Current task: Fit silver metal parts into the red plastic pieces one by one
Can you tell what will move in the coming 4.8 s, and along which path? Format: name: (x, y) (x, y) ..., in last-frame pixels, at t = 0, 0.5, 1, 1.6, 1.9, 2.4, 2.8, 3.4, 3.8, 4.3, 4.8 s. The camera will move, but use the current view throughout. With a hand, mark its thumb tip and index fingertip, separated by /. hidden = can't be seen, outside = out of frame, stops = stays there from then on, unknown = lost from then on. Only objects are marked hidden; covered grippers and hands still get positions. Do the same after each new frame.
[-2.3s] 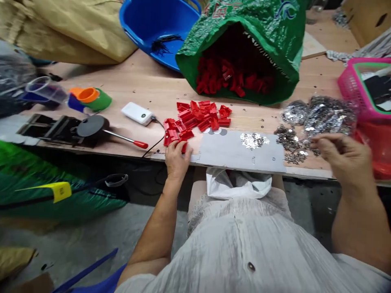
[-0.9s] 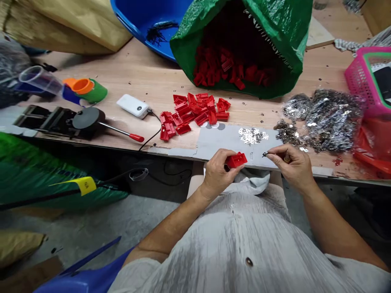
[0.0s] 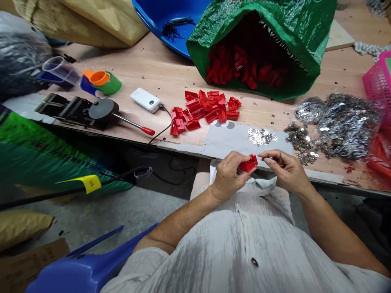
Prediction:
red plastic piece: (249, 164) (252, 170) (251, 171) (239, 160) (237, 158) (239, 157) (243, 160) (244, 157) (240, 151) stops
small yellow-handled pick tool: (273, 158) (272, 161) (270, 167) (272, 156) (272, 151) (273, 143) (264, 155) (266, 152) (262, 157) (256, 158) (252, 159)
small silver metal plate: hidden hidden hidden hidden hidden (260, 142) (250, 154) (252, 154) hidden hidden hidden
left hand: (257, 167)/(252, 162) (259, 173)/(256, 169) (259, 180)/(253, 169) (244, 167)/(238, 154) (241, 163)/(238, 149) (245, 163)/(240, 149) (253, 166)/(248, 155) (252, 164)/(245, 151) (245, 158)/(245, 148) (245, 159)/(248, 148) (245, 158)/(247, 150)
right hand: (264, 160)/(258, 158) (256, 165)/(262, 165) (257, 170)/(260, 166) (263, 144)/(261, 143) (262, 143)/(259, 143) (260, 144)/(262, 144) (250, 156)/(251, 153) (256, 154)/(253, 153) (256, 158)/(249, 151) (252, 159)/(247, 157) (250, 158)/(246, 158)

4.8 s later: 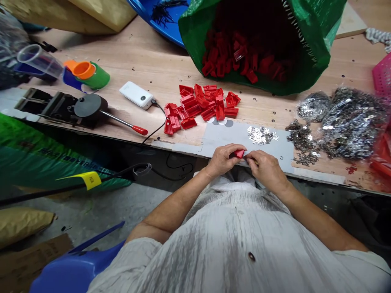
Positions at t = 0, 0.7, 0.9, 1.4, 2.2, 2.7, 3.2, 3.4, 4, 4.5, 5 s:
red plastic piece: (239, 154) (245, 164) (245, 164) (237, 176) hidden hidden hidden hidden hidden hidden hidden
red plastic piece: (208, 113) (208, 113) (208, 113) (208, 113) (209, 114) (208, 120) (250, 164) (248, 162) (250, 164) (251, 169) (250, 171)
small yellow-handled pick tool: (251, 160) (258, 164) hidden hidden hidden hidden (278, 158) (282, 159) (269, 169) (265, 171) (262, 172)
small dark metal part: hidden hidden hidden hidden hidden (295, 156) (262, 164) (265, 163) (258, 164) hidden hidden
left hand: (244, 160)/(247, 151) (242, 156)/(237, 163) (242, 155)/(243, 160) (243, 176)/(240, 178) (211, 124)/(207, 112) (213, 126)/(208, 122) (250, 165)/(255, 150) (254, 165)/(256, 156) (261, 172)/(255, 157) (262, 181)/(254, 160) (262, 181)/(256, 163)
right hand: (250, 159)/(245, 159) (254, 169)/(245, 157) (255, 168)/(246, 158) (278, 162)/(271, 157) (299, 158)/(297, 158) (297, 155)/(300, 154) (266, 163)/(263, 160) (268, 163)/(267, 162) (261, 167)/(259, 167) (261, 170)/(256, 169) (260, 170)/(253, 170)

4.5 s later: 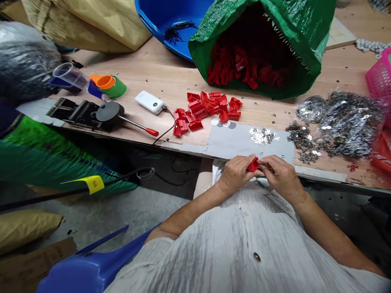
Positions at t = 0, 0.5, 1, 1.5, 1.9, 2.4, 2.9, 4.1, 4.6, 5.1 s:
red plastic piece: (253, 165) (253, 167) (255, 168) (256, 173) (256, 173) (242, 155) stops
small yellow-handled pick tool: (266, 166) (264, 167) (271, 161) (270, 167) (271, 166) (271, 154) (271, 145) (264, 158) (259, 159) (253, 160)
left hand: (264, 176)/(256, 157) (264, 176)/(258, 160) (266, 175)/(260, 163) (266, 183)/(261, 169) (265, 186)/(262, 170) (248, 161)/(244, 149) (246, 157)/(241, 142) (250, 161)/(247, 148) (250, 161)/(252, 150) (250, 159)/(251, 151)
right hand: (263, 165)/(257, 165) (262, 166)/(255, 166) (259, 165)/(264, 164) (260, 171)/(265, 169) (263, 174)/(265, 169) (266, 147)/(267, 146) (262, 145)/(264, 146) (259, 159)/(252, 152) (255, 160)/(249, 158) (252, 159)/(248, 159)

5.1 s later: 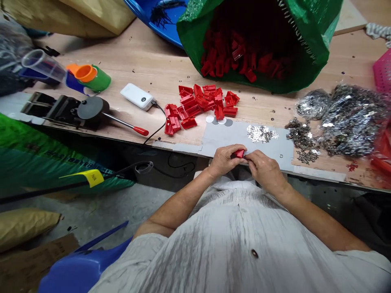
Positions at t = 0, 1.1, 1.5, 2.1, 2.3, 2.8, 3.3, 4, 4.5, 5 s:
red plastic piece: (239, 154) (244, 165) (236, 175) hidden hidden hidden hidden hidden hidden hidden
red plastic piece: (219, 112) (219, 112) (219, 112) (219, 112) (219, 112) (219, 112) (217, 113) (238, 144) (247, 157) (250, 163)
small yellow-handled pick tool: (250, 160) hidden hidden hidden hidden (297, 146) (292, 148) (293, 150) (276, 157) (270, 161)
small dark metal part: hidden hidden hidden hidden hidden hidden hidden (282, 148) (260, 154) (256, 157)
left hand: (247, 160)/(248, 151) (239, 152)/(242, 160) (244, 178)/(241, 179) (246, 179)/(250, 173) (239, 152)/(241, 146) (218, 118)/(214, 105) (219, 117)/(221, 111) (242, 148)/(237, 144) (253, 160)/(249, 153) (257, 164)/(252, 159)
right hand: (249, 160)/(245, 160) (252, 165)/(243, 160) (275, 146)/(274, 141) (292, 139)/(289, 136) (295, 141)/(289, 139) (290, 145)/(293, 146) (288, 149)/(287, 148) (287, 150)/(286, 150) (267, 156)/(265, 155) (261, 159)/(254, 159)

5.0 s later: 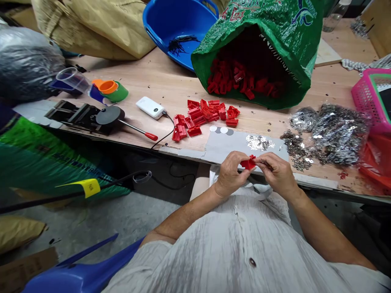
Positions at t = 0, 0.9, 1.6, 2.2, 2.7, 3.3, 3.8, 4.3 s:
red plastic piece: (249, 164) (252, 172) (249, 172) (239, 163) (239, 162) (241, 157) stops
small yellow-handled pick tool: (266, 164) (267, 166) (268, 170) (269, 156) (270, 147) (263, 166) (263, 160) (255, 163)
small silver metal plate: hidden hidden hidden hidden (261, 147) (249, 162) hidden hidden
left hand: (255, 166)/(251, 161) (259, 178)/(255, 171) (251, 180)/(243, 167) (241, 167)/(234, 158) (241, 165)/(235, 156) (242, 159)/(242, 147) (246, 165)/(244, 151) (243, 164)/(246, 154)
right hand: (258, 163)/(252, 162) (256, 170)/(260, 168) (258, 172)/(256, 167) (260, 147)/(260, 147) (263, 148)/(263, 147) (252, 165)/(247, 167) (256, 163)/(249, 156) (250, 164)/(246, 162)

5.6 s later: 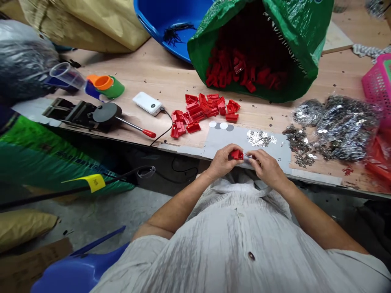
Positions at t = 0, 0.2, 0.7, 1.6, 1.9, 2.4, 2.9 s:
red plastic piece: (236, 155) (234, 156) (240, 162) hidden hidden hidden hidden
red plastic piece: (232, 118) (232, 118) (232, 118) (232, 118) (232, 118) (229, 115) (230, 134)
small yellow-handled pick tool: (253, 158) (256, 159) hidden hidden (289, 143) (289, 153) (279, 154)
small dark metal part: hidden hidden hidden hidden hidden (278, 149) (265, 148)
left hand: (244, 161)/(242, 152) (240, 155)/(237, 153) (238, 154)/(236, 161) (240, 181)/(243, 173) (235, 151)/(238, 145) (240, 123)/(236, 116) (239, 142)/(227, 123)
right hand: (250, 160)/(246, 156) (252, 163)/(247, 154) (249, 164)/(241, 157) (282, 145)/(284, 146) (283, 143)/(284, 145) (280, 152)/(280, 152) (270, 152)/(267, 151)

